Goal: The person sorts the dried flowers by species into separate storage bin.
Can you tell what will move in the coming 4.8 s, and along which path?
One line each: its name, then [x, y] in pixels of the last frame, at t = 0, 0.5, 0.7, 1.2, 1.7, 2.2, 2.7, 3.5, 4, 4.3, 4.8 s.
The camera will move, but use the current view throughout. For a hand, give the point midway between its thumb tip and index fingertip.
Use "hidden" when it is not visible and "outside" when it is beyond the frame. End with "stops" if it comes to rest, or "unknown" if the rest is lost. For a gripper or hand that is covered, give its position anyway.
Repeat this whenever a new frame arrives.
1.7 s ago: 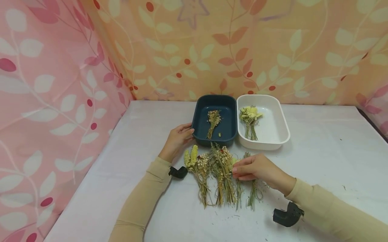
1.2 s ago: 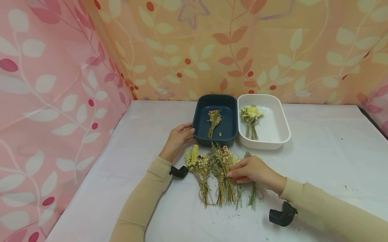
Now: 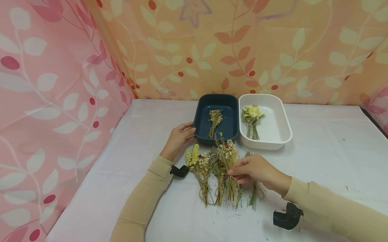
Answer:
cream and red dried flower bunch: [230, 169] [228, 147] [224, 140] [217, 124] [216, 116] [212, 115] [210, 117] [209, 121] stops
right hand: [228, 173] [226, 150] [222, 144] [216, 126] [215, 117] [210, 115] [208, 120] [207, 123] [208, 122] [215, 118] [233, 128]

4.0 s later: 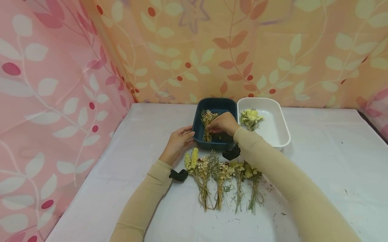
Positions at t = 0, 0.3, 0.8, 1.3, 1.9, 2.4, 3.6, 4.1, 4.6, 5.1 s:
yellow dried flower bunch: [255, 183] [255, 183] [255, 183] [255, 183] [255, 183] [255, 183] [252, 183] [251, 183] [261, 178] [267, 155]
right hand: [207, 126] [214, 122] [231, 131] [245, 148] [260, 165] [263, 179] [251, 189] [248, 189] [258, 184] [266, 162]

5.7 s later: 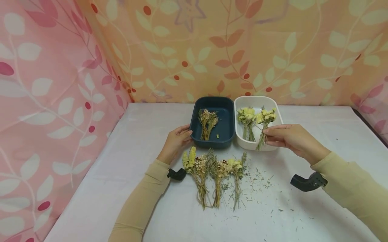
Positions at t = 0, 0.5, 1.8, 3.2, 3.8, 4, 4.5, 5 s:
yellow dried flower bunch: [265, 128] [264, 117] [258, 124] stops
right hand: [264, 132] [262, 121] [256, 126] [250, 164] [244, 177] [242, 180] [236, 182] [235, 181]

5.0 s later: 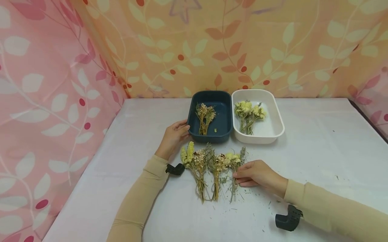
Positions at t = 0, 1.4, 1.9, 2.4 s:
yellow dried flower bunch with green sprigs: [234, 173] [249, 139] [251, 120] [253, 113]
right hand: [233, 175] [247, 144] [250, 122] [253, 115]

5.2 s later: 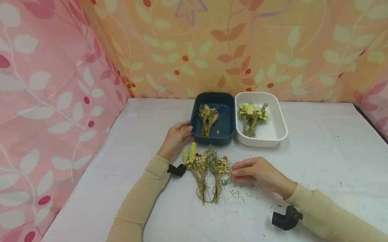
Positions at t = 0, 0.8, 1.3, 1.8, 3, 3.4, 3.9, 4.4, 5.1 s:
cream dried flower bunch with gray sprigs: [218, 175] [218, 175] [218, 175] [216, 175] [216, 173] [224, 174] [232, 170] [231, 165] [223, 138]
right hand: [231, 171] [223, 181] [220, 182] [219, 182] [216, 176] [225, 178] [231, 173] [231, 170] [224, 142]

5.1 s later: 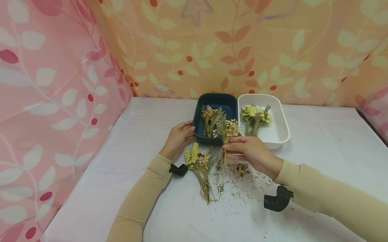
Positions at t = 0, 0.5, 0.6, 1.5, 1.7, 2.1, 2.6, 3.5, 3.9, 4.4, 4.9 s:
cream dried flower bunch with gray sprigs: [226, 139] [222, 121] [220, 119] [214, 116] [213, 117] [213, 119] stops
right hand: [227, 143] [223, 125] [221, 122] [213, 119] [213, 119] [212, 122] [216, 122] [219, 167] [214, 173] [208, 176] [204, 177]

